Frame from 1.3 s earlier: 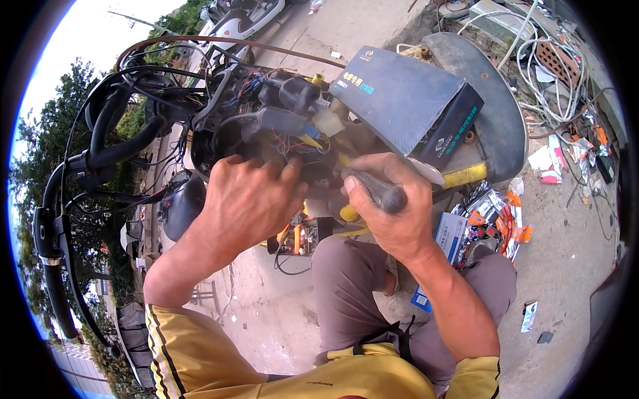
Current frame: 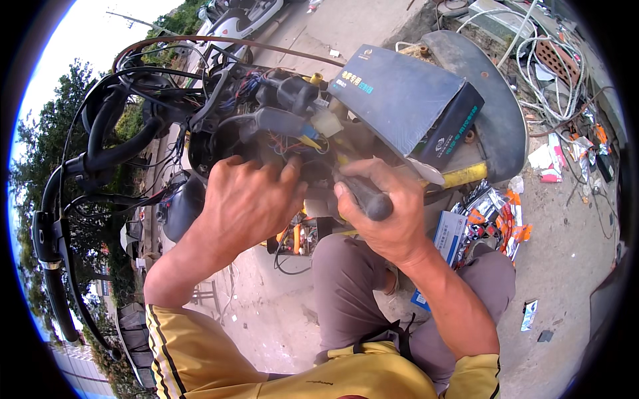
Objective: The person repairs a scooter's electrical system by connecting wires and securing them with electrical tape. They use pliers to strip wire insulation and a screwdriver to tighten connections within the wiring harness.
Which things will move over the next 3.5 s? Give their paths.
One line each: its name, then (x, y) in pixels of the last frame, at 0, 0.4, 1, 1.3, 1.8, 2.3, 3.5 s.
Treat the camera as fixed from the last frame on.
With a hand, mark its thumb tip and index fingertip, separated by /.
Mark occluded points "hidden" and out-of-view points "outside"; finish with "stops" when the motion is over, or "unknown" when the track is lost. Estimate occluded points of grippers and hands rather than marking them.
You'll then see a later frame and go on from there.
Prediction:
dark gray-handled tool (soldering iron or screwdriver): (359, 193) (373, 176) (373, 187) (367, 195) (361, 205) (364, 200) (373, 192)
right hand: (341, 185)/(348, 171) (347, 171)/(348, 168) (348, 182)/(351, 173) (345, 194)/(350, 181) (342, 202)/(347, 185) (346, 194)/(356, 179) (356, 185)/(367, 178)

